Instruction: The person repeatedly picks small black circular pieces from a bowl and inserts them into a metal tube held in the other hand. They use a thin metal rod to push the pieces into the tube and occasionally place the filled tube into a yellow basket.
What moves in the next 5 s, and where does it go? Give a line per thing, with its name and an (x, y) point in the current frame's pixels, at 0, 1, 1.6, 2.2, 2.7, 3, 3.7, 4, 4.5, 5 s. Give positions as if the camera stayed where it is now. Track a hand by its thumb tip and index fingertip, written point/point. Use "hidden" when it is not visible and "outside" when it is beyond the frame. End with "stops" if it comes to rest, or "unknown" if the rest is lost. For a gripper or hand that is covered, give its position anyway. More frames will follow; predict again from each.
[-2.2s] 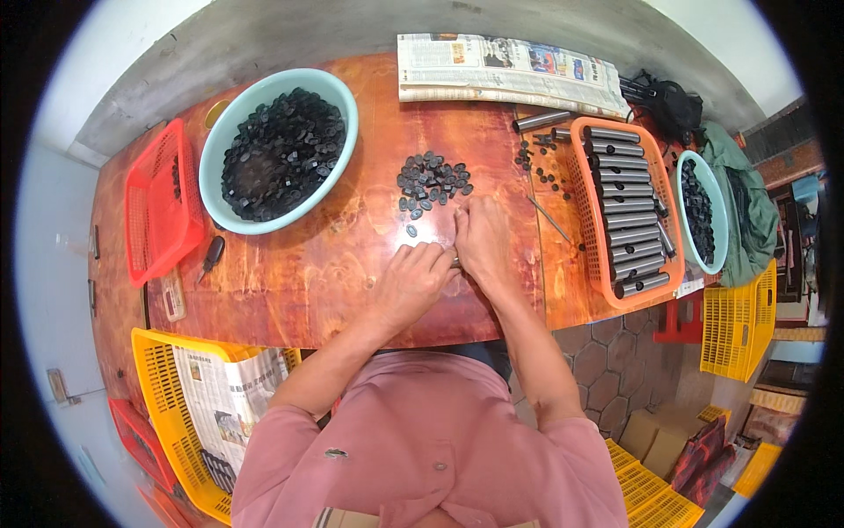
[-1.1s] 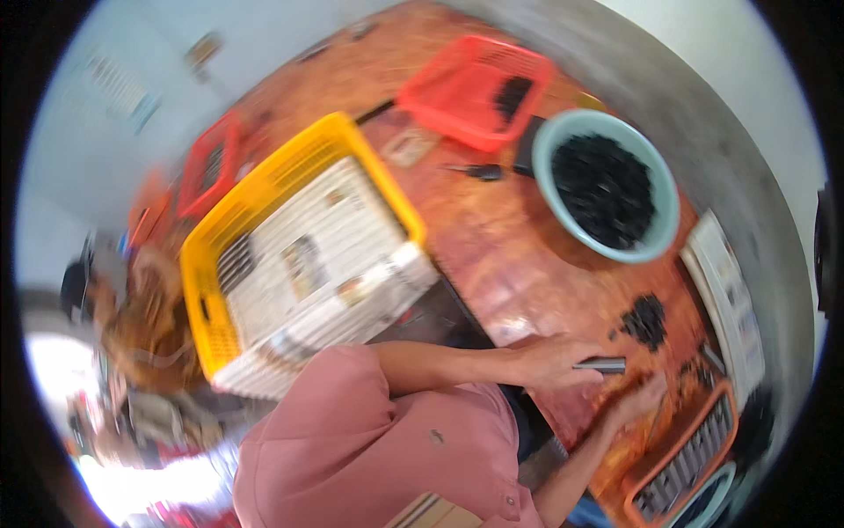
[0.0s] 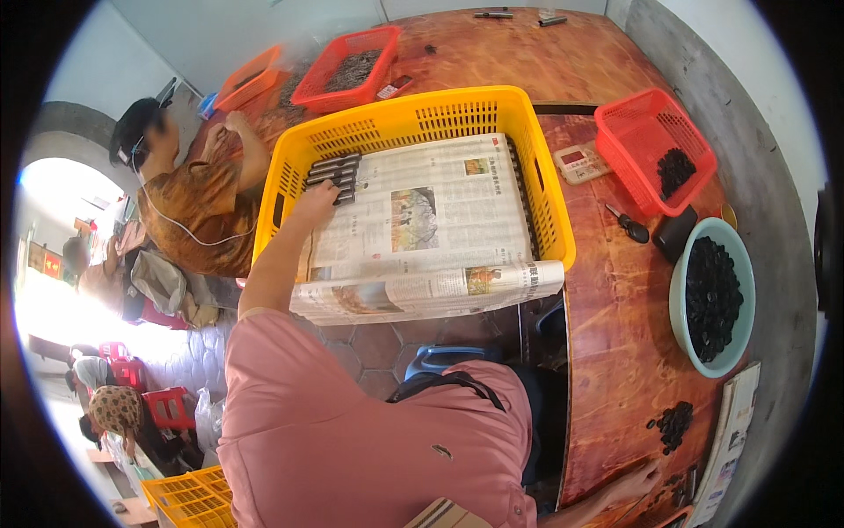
metal tube with side hole: outside outside outside outside outside outside outside outside (657, 512) (664, 424)
left hand: (329, 205)/(334, 194) (314, 205)/(316, 191) (352, 138)/(353, 125) (684, 331)/(698, 328) (637, 412)/(644, 402) (654, 403)/(652, 394) (657, 392)/(652, 390) (659, 393)/(654, 391) (660, 435)/(658, 438) (673, 416)/(678, 417)
right hand: (663, 460)/(649, 463) (661, 460)/(651, 461) (647, 455)/(640, 459) (644, 451)/(642, 452) (644, 445)/(642, 448) (644, 447)/(642, 449) outside outside outside (636, 444)/(639, 444)

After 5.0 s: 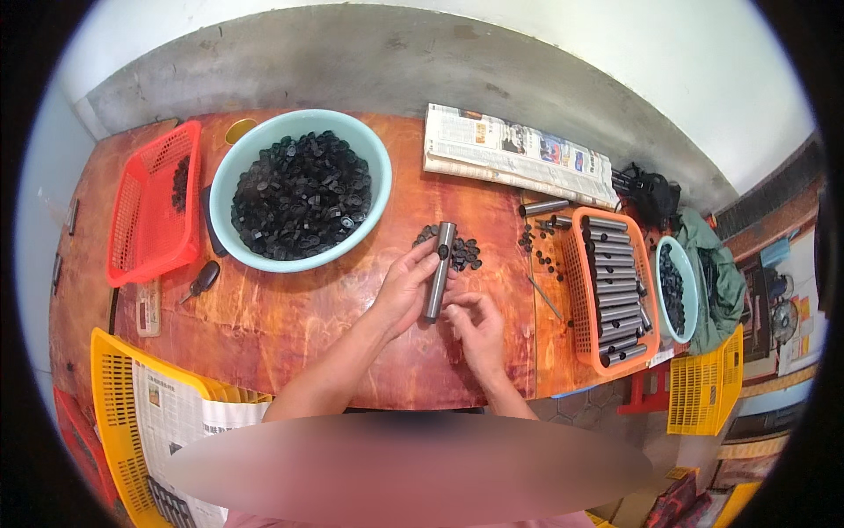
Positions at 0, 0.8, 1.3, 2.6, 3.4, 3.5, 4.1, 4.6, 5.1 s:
metal tube with side hole: (439, 271) (436, 268) (440, 271) (452, 287) (451, 289) (451, 288) (447, 287) (448, 289) (438, 287)
thin metal rod: (545, 297) (545, 297) (543, 294) (505, 273) (495, 281) (494, 283) (490, 284) (495, 284) (501, 283)
left hand: (434, 255)/(444, 240) (429, 253)/(441, 237) (433, 256)/(447, 239) (445, 269)/(460, 256) (448, 267)/(461, 258) (447, 266)/(459, 259) (446, 266)/(455, 257) (446, 269)/(455, 260) (436, 266)/(445, 261)
right hand: (455, 305)/(458, 299) (480, 275)/(488, 264) (558, 305)/(561, 299) (501, 271)/(504, 267) (486, 278)/(486, 274) (487, 278)/(483, 275) (481, 279)/(481, 278) (491, 276)/(488, 278) (480, 273)/(475, 275)

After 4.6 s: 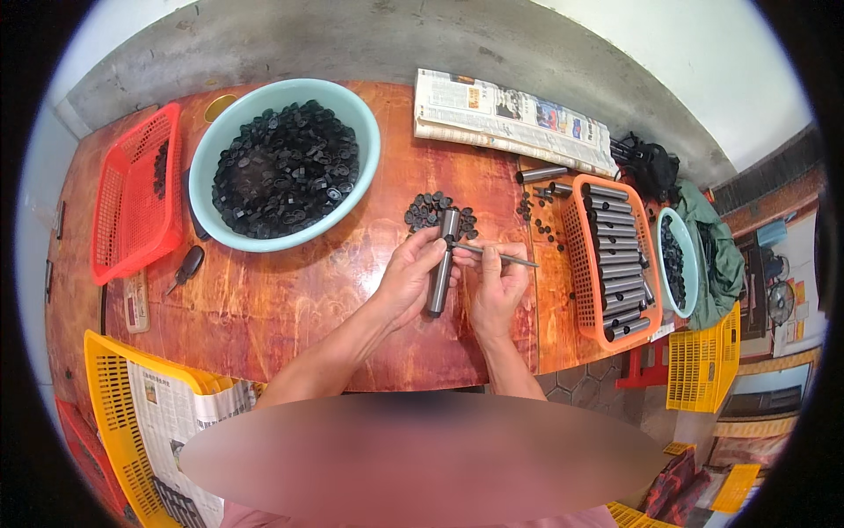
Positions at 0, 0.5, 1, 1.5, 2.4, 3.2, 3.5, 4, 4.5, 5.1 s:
metal tube with side hole: (443, 261) (434, 259) (402, 227) (406, 231) (437, 255) (442, 259) (445, 261) (447, 268) (447, 285) (451, 285)
thin metal rod: (494, 255) (486, 250) (521, 263) (549, 273) stops
left hand: (440, 240)/(449, 230) (429, 237)/(438, 231) (391, 203)/(404, 200) (394, 207)/(405, 203) (430, 235)/(443, 225) (436, 240)/(451, 231) (442, 243)/(454, 230) (447, 247)/(458, 233) (455, 254)/(467, 267) (465, 263)/(473, 278)
right hand: (488, 246)/(485, 248) (476, 243)/(472, 246) (549, 261)/(554, 253) (502, 250)/(508, 243) (477, 244)/(482, 231) (479, 249)/(486, 238) (469, 255)/(476, 238) (458, 259)/(462, 243) (467, 251)/(468, 235) (481, 251)/(483, 232)

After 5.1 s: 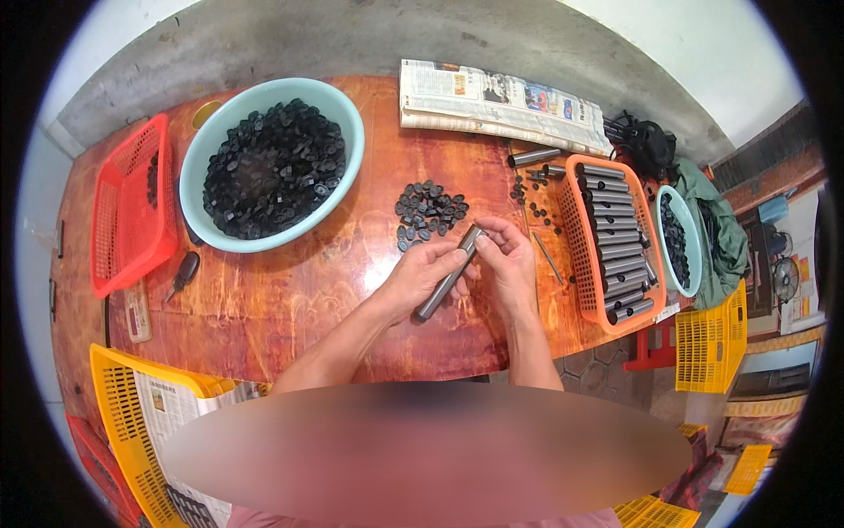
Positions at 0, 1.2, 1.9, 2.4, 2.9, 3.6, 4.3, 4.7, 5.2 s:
metal tube with side hole: (447, 275) (428, 274) (436, 283) (432, 290) stops
left hand: (460, 252)/(469, 266) (424, 288)/(432, 265) (430, 298)/(434, 278) (433, 304)/(432, 279) (433, 305)/(432, 279) stops
right hand: (475, 238)/(477, 219) (450, 274)/(442, 262) (450, 250)/(451, 246) (446, 238)/(452, 237) (440, 243)/(449, 240) (436, 244)/(448, 242) (435, 237)/(445, 234) stops

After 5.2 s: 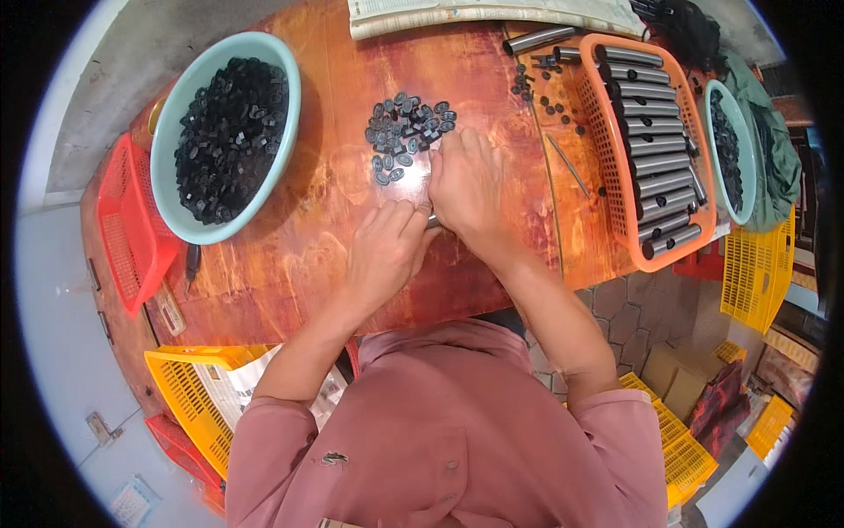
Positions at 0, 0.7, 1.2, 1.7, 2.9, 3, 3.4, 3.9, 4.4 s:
metal tube with side hole: (430, 222) (400, 222) (404, 228) (402, 232) (391, 203) (383, 183) (380, 206) (378, 206) (386, 205)
small black oval piece: hidden (400, 202) hidden hidden hidden hidden (415, 176) stops
small black oval piece: hidden hidden hidden hidden hidden hidden (438, 143) (461, 156) (468, 155)
left hand: (434, 235)/(427, 212) (385, 183)/(418, 186) (401, 186)/(425, 206) (396, 187)/(422, 209) (391, 178)/(401, 173) (398, 172)/(398, 163) (380, 180)/(389, 179) (382, 199)/(389, 174) (391, 200)/(388, 165)
right hand: (434, 153)/(444, 149) (463, 135)/(465, 153) (454, 139)/(454, 154) (452, 139)/(456, 157) (449, 139)/(451, 130) (443, 142)/(444, 122) (445, 149)/(449, 139) (466, 164)/(463, 142) (470, 162)/(473, 145)

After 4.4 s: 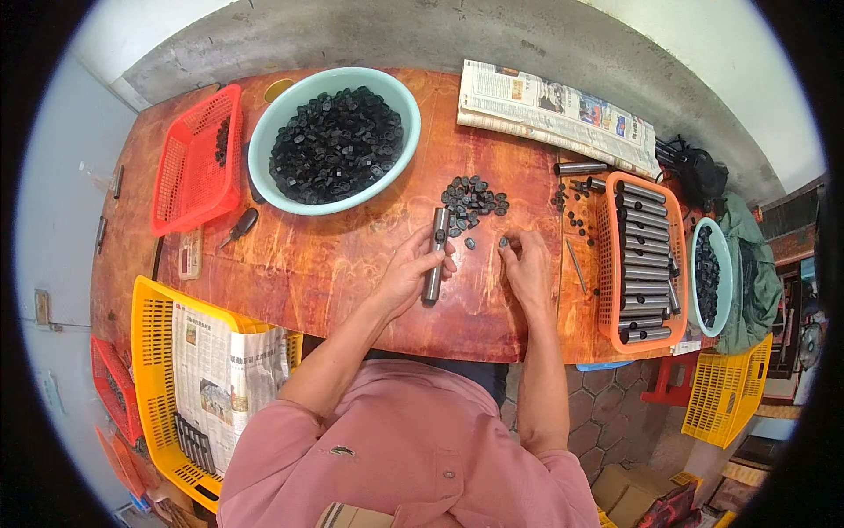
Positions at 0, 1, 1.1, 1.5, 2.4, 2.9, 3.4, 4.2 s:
metal tube with side hole: (435, 256) (456, 265) (457, 267) (460, 268) (467, 272) (465, 275) (460, 280) (465, 304)
small black oval piece: (504, 243) (479, 249) (483, 249) (475, 260) (480, 274) (472, 265) hidden hidden
left hand: (444, 252)/(446, 228) (457, 254)/(466, 236) (459, 255)/(468, 237) (462, 266)/(467, 234) (465, 283)/(472, 241) (466, 273)/(476, 240) (465, 265)/(479, 255) (482, 283)/(486, 295)
right hand: (504, 248)/(510, 236) (483, 258)/(486, 243) (486, 257)/(490, 242) (478, 269)/(483, 252) (482, 282)/(488, 267) (478, 275)/(480, 258) (474, 275)/(478, 256) (497, 262)/(498, 248)

